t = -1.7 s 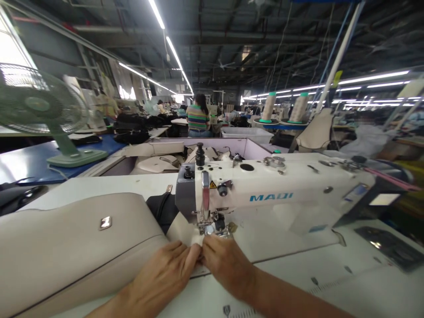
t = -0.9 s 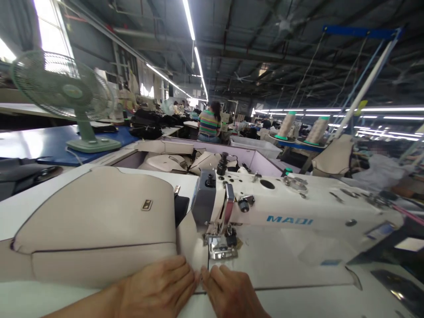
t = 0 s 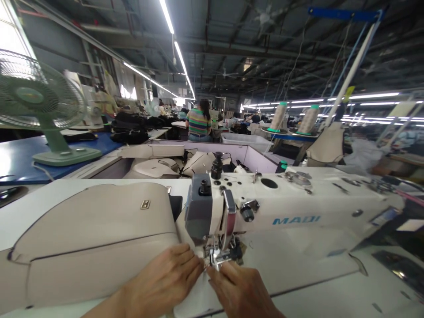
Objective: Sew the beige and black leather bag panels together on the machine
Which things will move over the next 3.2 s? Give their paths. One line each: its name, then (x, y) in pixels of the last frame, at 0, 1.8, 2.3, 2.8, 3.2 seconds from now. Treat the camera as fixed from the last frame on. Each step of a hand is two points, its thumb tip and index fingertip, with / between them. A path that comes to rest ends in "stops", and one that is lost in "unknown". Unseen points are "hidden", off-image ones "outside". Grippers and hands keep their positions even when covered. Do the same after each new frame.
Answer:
beige and black leather bag panel assembly: (109, 237) hidden hidden outside outside
right hand: (214, 276)/(209, 279) outside/(2, 317) (79, 315)/(89, 314) unknown

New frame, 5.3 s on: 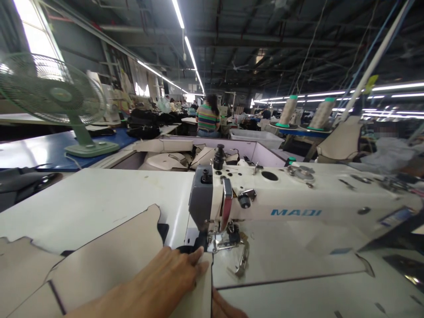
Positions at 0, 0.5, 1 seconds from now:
beige and black leather bag panel assembly: (113, 269) (114, 262) (116, 257)

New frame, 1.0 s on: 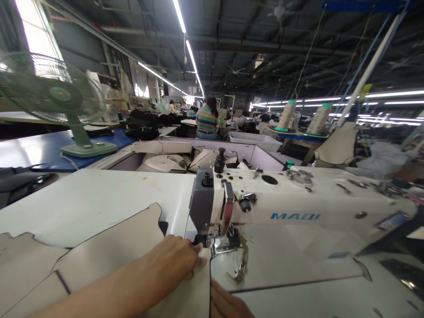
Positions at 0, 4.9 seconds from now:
beige and black leather bag panel assembly: (113, 261) outside
left hand: (190, 265)/(198, 269) outside
right hand: (205, 306)/(195, 291) outside

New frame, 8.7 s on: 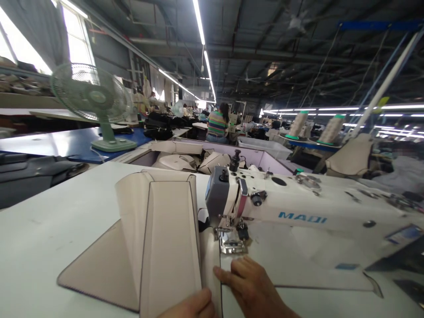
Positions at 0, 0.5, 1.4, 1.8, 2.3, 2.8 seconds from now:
beige and black leather bag panel assembly: (162, 243) (168, 227) (173, 199) (168, 193) (160, 215) (164, 209)
right hand: (227, 272)/(216, 269) (228, 264)/(215, 257) (220, 254)/(221, 257) (217, 253)/(218, 258) (220, 267)/(214, 251) (219, 263)/(214, 245)

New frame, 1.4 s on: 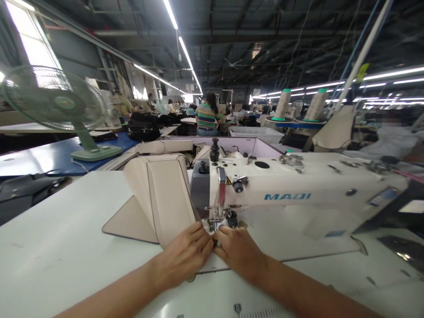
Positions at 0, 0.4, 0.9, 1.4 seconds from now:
beige and black leather bag panel assembly: (162, 199) (155, 194) (149, 217) (154, 210)
left hand: (212, 246)/(208, 251) (176, 259)/(206, 225) (200, 255)/(202, 252) (201, 244)/(201, 243)
right hand: (216, 244)/(217, 246) (214, 243)/(215, 248) (217, 256)/(209, 242) (216, 253)/(210, 237)

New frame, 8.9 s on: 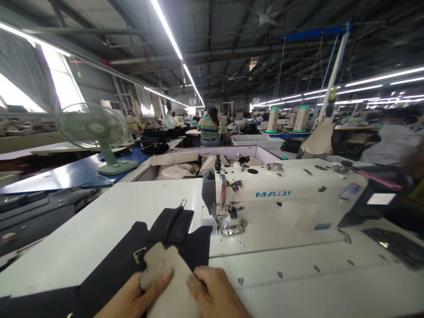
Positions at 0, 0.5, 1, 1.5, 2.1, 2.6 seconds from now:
beige and black leather bag panel assembly: (146, 269) (167, 254) (166, 262) (169, 260) (171, 258) (170, 252)
left hand: (164, 278)/(170, 277) (196, 225)/(193, 230) (166, 271)/(198, 251) (198, 256)/(214, 246) (197, 255)/(213, 241) (197, 250)/(213, 236)
right hand: (190, 281)/(191, 286) (209, 256)/(203, 259) (218, 270)/(214, 283) (225, 270)/(219, 271) (226, 266)/(220, 261) (234, 232)/(226, 233)

